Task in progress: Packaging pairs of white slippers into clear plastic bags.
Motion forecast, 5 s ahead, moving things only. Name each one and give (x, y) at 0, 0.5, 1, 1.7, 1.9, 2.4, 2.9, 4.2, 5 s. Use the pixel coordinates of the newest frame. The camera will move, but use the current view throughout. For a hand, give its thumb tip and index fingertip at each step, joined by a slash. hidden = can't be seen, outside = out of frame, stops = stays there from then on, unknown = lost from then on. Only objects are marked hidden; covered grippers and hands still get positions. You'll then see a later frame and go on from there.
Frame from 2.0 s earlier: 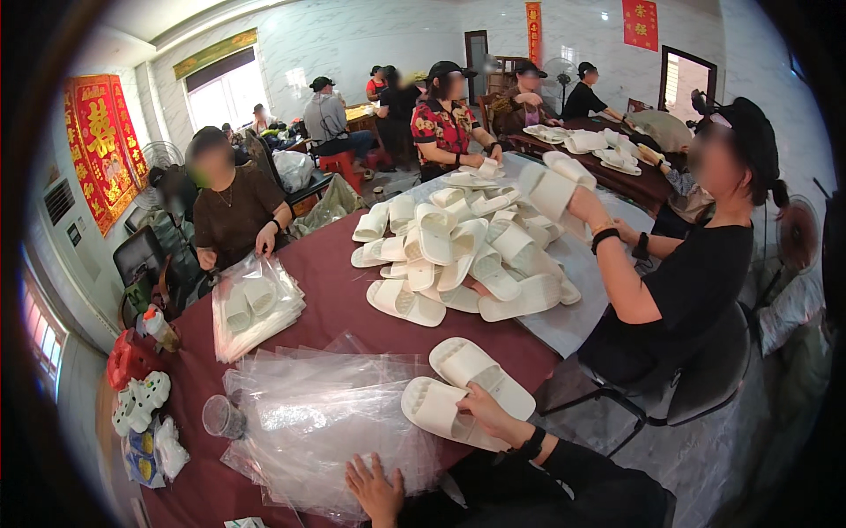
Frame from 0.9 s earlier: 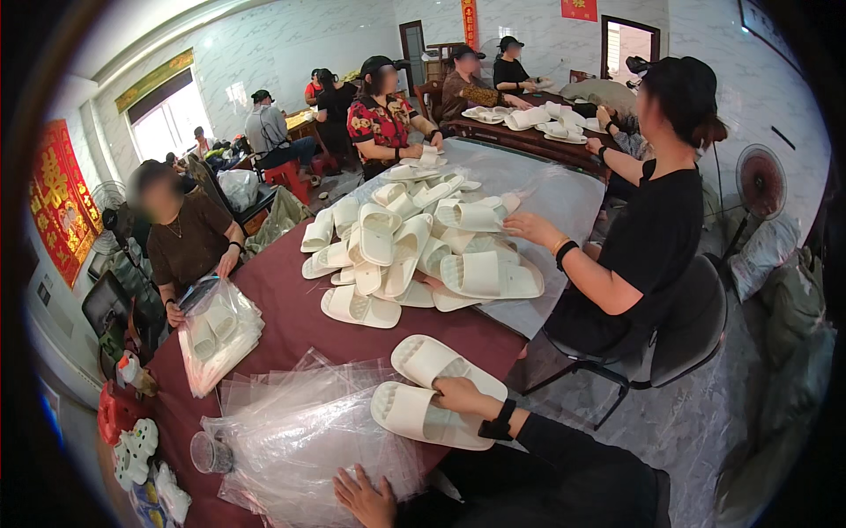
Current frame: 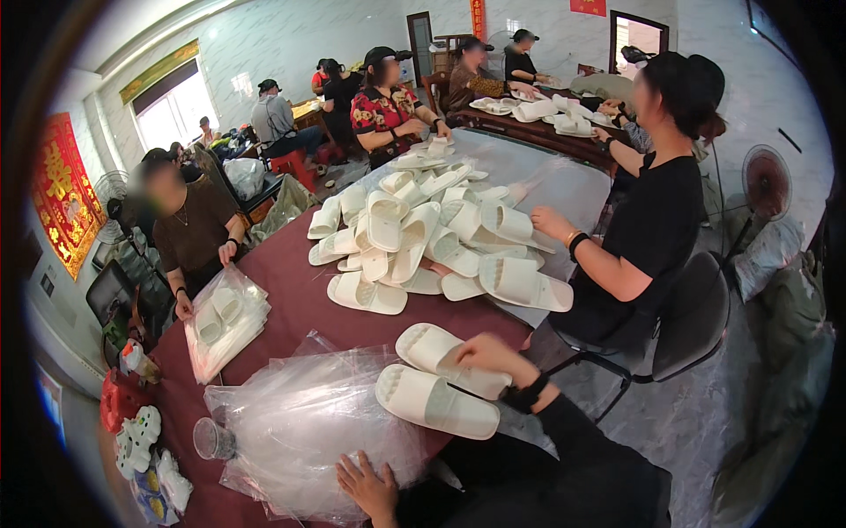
pair of white slippers: (444, 381) (444, 381) (444, 381) (444, 381) (444, 381) (443, 381) (446, 376) (438, 435) (423, 438)
pair of white slippers: (524, 282) (514, 257) (431, 163) (406, 189) (406, 189) (406, 189) hidden hidden hidden
clear plastic bag: (321, 429) (321, 429) (321, 429) (321, 429) (321, 429) (321, 429) (321, 430) (324, 435) (340, 431)
right hand: (464, 364)/(459, 359) (511, 255)/(514, 250) (452, 161)/(466, 140) (440, 357)/(434, 340) (444, 383)/(441, 364) (437, 386)/(440, 375) (454, 384)/(445, 367) (440, 450)/(436, 443) (440, 462)/(439, 456)

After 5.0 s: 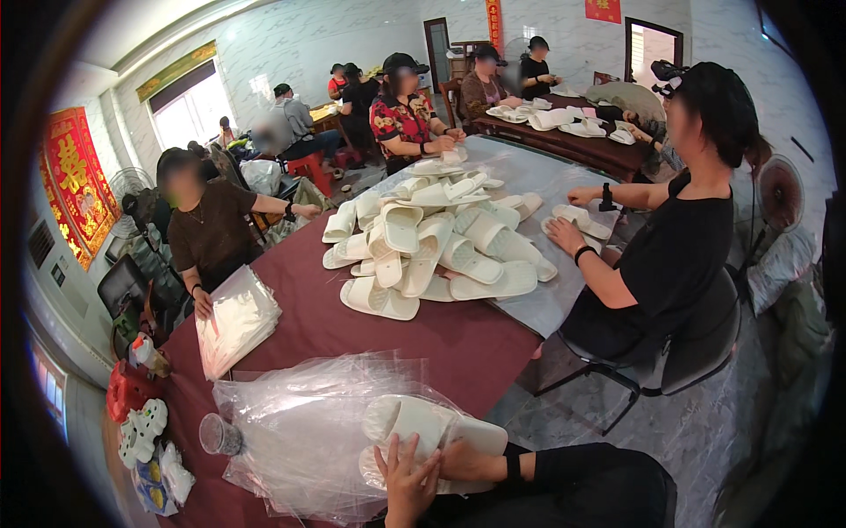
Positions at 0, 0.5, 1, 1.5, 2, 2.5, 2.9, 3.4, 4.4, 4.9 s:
pair of white slippers: (430, 444) (413, 429) (411, 431) (415, 410) (399, 418) (407, 411) (399, 392) (378, 402) (397, 398) (395, 403)
clear plastic bag: (346, 433) (373, 430) (380, 402) (395, 405) (379, 413) (391, 419) (386, 406) (368, 421) (385, 416) (380, 422)
left hand: (437, 467)/(439, 452) (452, 477)/(457, 461) (367, 460)/(331, 451) (402, 460)/(380, 446) (396, 463)/(395, 452) (398, 448)/(400, 435) (400, 439)/(396, 422) (402, 429)/(394, 413) (416, 438)/(407, 420) (433, 444)/(436, 424)
right hand: (445, 468)/(444, 462) (436, 454)/(437, 447) (422, 445)/(423, 437) (428, 431)/(429, 422) (406, 437)/(405, 409) (440, 469)/(415, 443) (424, 432)/(407, 413) (401, 472)/(380, 461) (458, 469)/(438, 456) (434, 434)/(430, 391)

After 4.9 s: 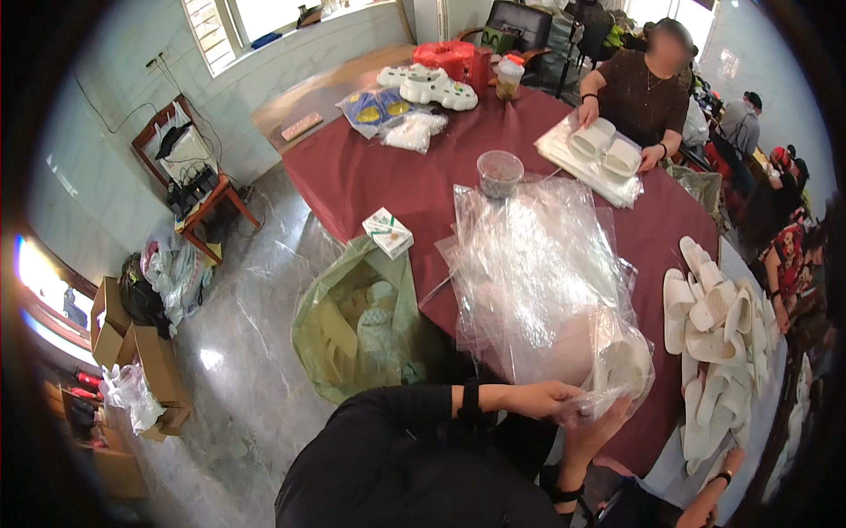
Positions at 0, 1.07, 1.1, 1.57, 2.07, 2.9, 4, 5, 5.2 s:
pair of white slippers: (613, 367) (414, 362) (406, 357) hidden hidden hidden hidden hidden hidden
pair of white slippers: (742, 320) (742, 320) (742, 320) (742, 320) (742, 320) (742, 320) (735, 312) (727, 330) (712, 343)
clear plastic bag: (608, 363) (413, 350) (406, 346) hidden hidden hidden hidden hidden hidden
clear plastic bag: hidden (547, 292) (547, 292) (547, 292) (547, 292) (547, 292) (526, 306) (544, 300) (544, 297)
green woven sack: (360, 327) (345, 331) (342, 330) (358, 331) (395, 321) stops
left hand: (580, 412)/(595, 409) (299, 340)/(296, 341) (297, 338)/(295, 340) (305, 331)/(303, 333) (439, 315)/(441, 306) (519, 363)/(535, 343) (509, 368)/(528, 352) (542, 329)/(537, 311) (539, 334)/(543, 313)
right hand: (575, 404)/(622, 394) (441, 342)/(437, 335) (433, 336)/(429, 329) (417, 349)/(428, 313) (520, 358)/(539, 336) (689, 347)/(689, 348) (711, 327)/(711, 320) (710, 373)/(712, 359) (697, 382)/(700, 365)

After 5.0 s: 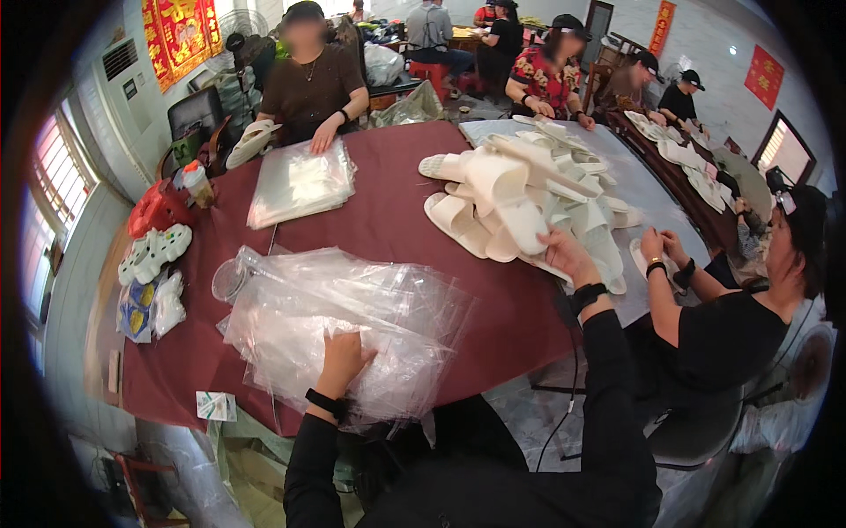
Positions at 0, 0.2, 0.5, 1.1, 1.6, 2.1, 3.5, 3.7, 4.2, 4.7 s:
pair of white slippers: (506, 198) (501, 223) (498, 212) (496, 189) (448, 221) (452, 283) (365, 369) (373, 363) (371, 362) (400, 358)
clear plastic bag: (354, 330) (351, 329) (350, 328) (355, 318) (349, 316) (327, 319) stops
left hand: (374, 350)/(358, 343) (376, 356)/(363, 339) (375, 351)/(355, 319) (363, 346)/(361, 328) (373, 344)/(373, 321) (374, 347)/(372, 310) (380, 397)/(367, 371) (379, 397)/(368, 374) (375, 398)/(363, 374) (376, 395)/(359, 371)
right hand: (539, 232)/(530, 219) (534, 250)/(524, 235) (524, 252)/(512, 235) (528, 247)/(514, 225) (519, 268)/(494, 244) (551, 322)/(517, 304) (426, 396)/(419, 390) (436, 384)/(441, 363) (370, 378)/(362, 361) (397, 364)/(390, 343)

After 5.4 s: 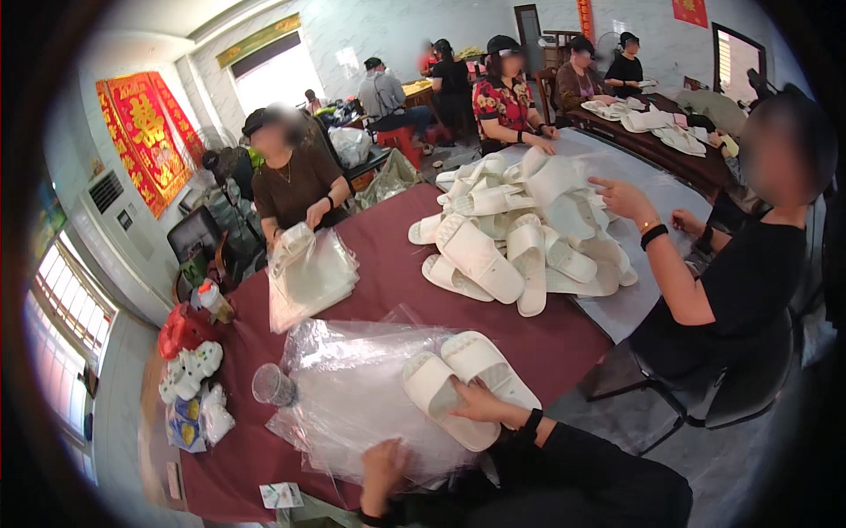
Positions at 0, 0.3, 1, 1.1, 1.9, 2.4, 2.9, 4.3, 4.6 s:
pair of white slippers: (471, 388) (470, 383) (466, 387) (467, 388) (467, 387) (466, 390) (463, 389) (501, 461) (500, 473)
clear plastic cup: (274, 385) (274, 385) (272, 381) (275, 380) (324, 397) (326, 337) (318, 340) stops
left hand: (410, 452)/(399, 440) (333, 415)/(318, 402) (296, 382)/(262, 372) (299, 378)/(266, 366) (336, 410)/(326, 376) (349, 348)/(329, 325) (340, 345)/(318, 326) (442, 459)/(435, 438) (434, 454)/(426, 436)
right hand: (449, 413)/(452, 373) (457, 403)/(455, 372) (459, 407)/(459, 371) (461, 410)/(462, 374) (456, 409)/(457, 373) (452, 412)/(453, 374) (451, 415)/(451, 377) (548, 471)/(515, 450) (549, 483)/(512, 469)

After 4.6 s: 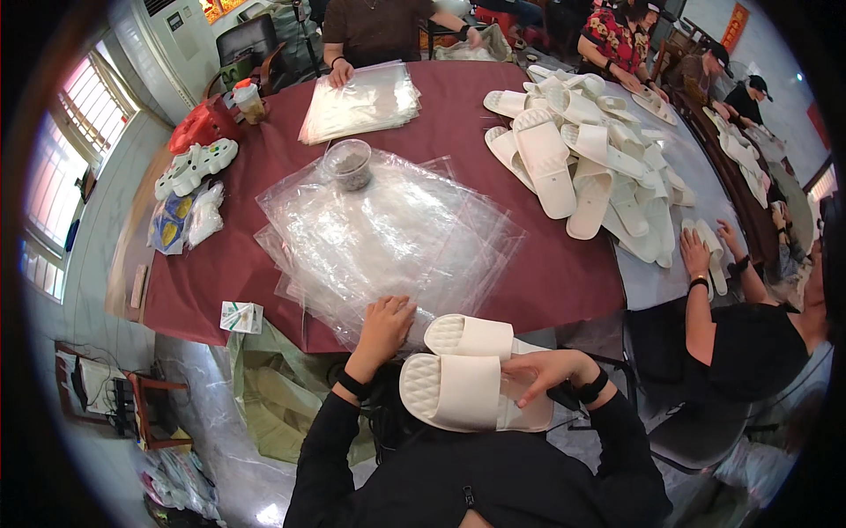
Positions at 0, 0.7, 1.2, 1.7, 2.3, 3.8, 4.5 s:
pair of white slippers: (476, 375) (484, 373) (482, 368) (477, 345) (479, 317) (432, 285) (428, 288)
left hand: (415, 326)/(416, 303) (414, 316)/(412, 310) (396, 301)/(391, 306) (393, 305)/(390, 301) (403, 313)/(400, 300) (450, 454)/(430, 470) outside
right hand: (518, 409)/(488, 376) (529, 406)/(491, 376) (532, 401)/(495, 372) (517, 382)/(485, 355) (450, 360)/(452, 329) (445, 321)/(450, 283) (444, 328)/(454, 290)

